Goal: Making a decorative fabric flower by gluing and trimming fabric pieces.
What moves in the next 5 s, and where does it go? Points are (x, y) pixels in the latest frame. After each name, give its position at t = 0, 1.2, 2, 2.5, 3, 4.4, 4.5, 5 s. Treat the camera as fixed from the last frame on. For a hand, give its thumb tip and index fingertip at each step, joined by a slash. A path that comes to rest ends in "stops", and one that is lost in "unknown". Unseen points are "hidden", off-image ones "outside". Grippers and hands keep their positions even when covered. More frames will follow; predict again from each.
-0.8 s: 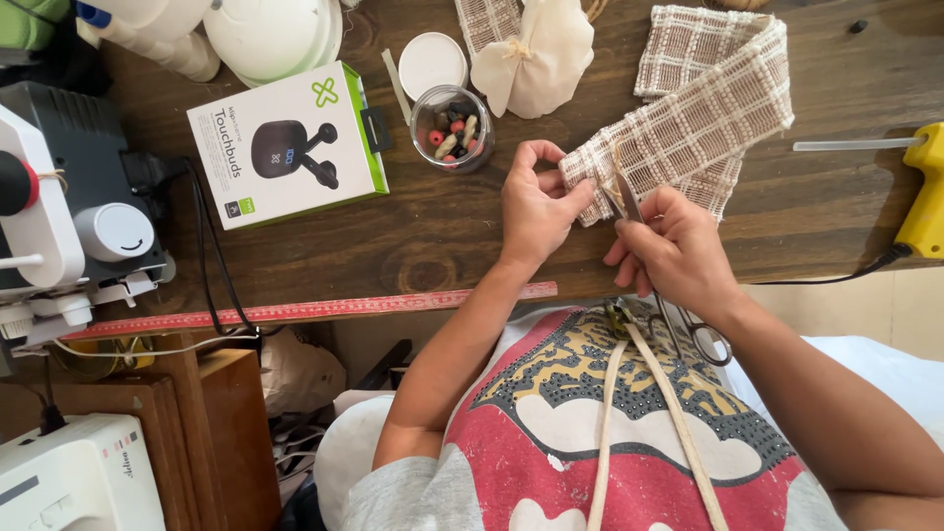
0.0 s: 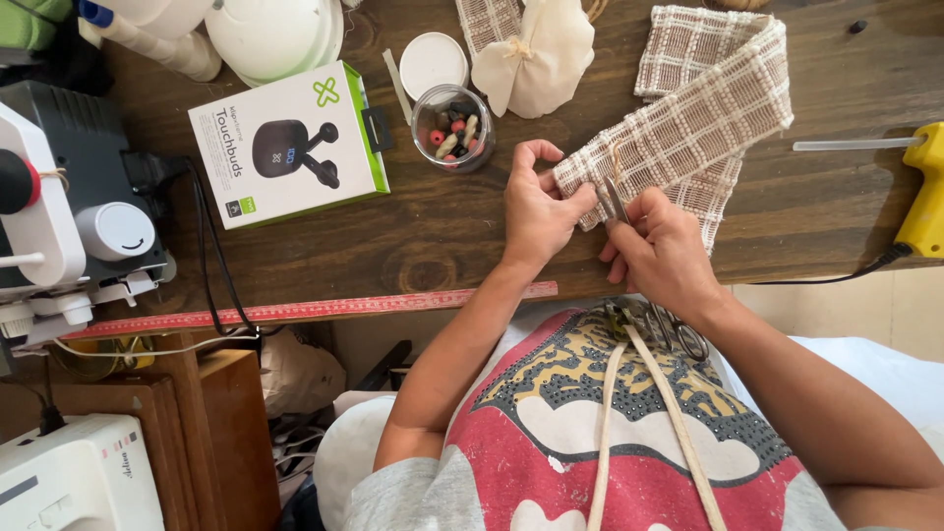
metal scissors: (646, 277) (644, 281) (653, 264) (646, 278) (627, 276) (620, 193) (619, 196) (606, 196)
left hand: (590, 186)/(560, 156) (590, 186)/(561, 161) (585, 199)/(571, 194) (584, 192)/(561, 182) (581, 187)/(556, 179) stops
right hand: (612, 223)/(613, 229) (609, 217)/(603, 225) (607, 215)/(606, 229) (608, 221)/(605, 233) (601, 221)/(591, 232) (608, 192)/(612, 190) stops

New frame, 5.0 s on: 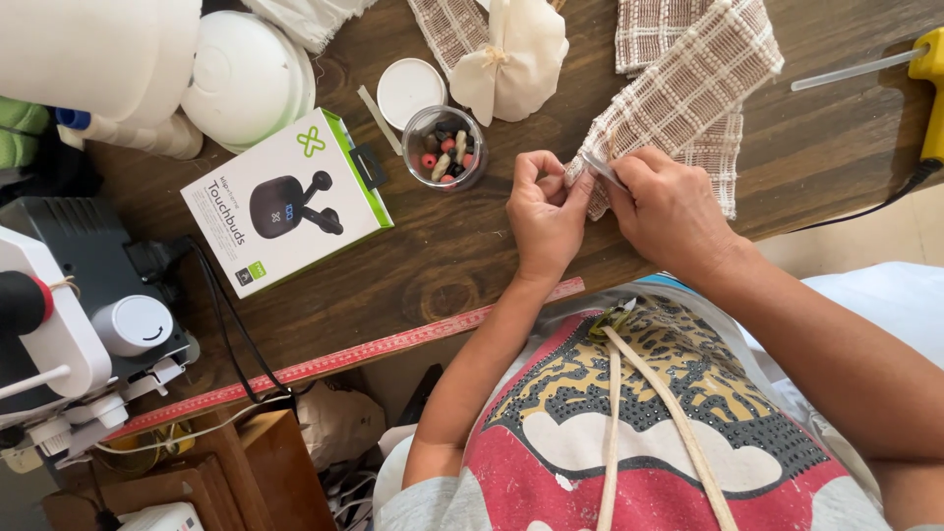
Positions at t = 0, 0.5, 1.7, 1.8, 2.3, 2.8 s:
metal scissors: (614, 180) (636, 168) (689, 190) (712, 190) (724, 190) (758, 171)
short piece of jute twine: hidden hidden (632, 179) (645, 167) (670, 143) (686, 133)
left hand: (584, 174)/(557, 175) (602, 183)/(588, 155) (582, 168)/(556, 138) (566, 176)/(533, 135) (669, 155)/(677, 135) (690, 142)/(700, 148)
right hand: (611, 181)/(614, 177) (620, 169)/(619, 168) (631, 160)/(637, 157) (655, 161)/(660, 156) (675, 145)/(677, 143) (710, 108)/(705, 116)

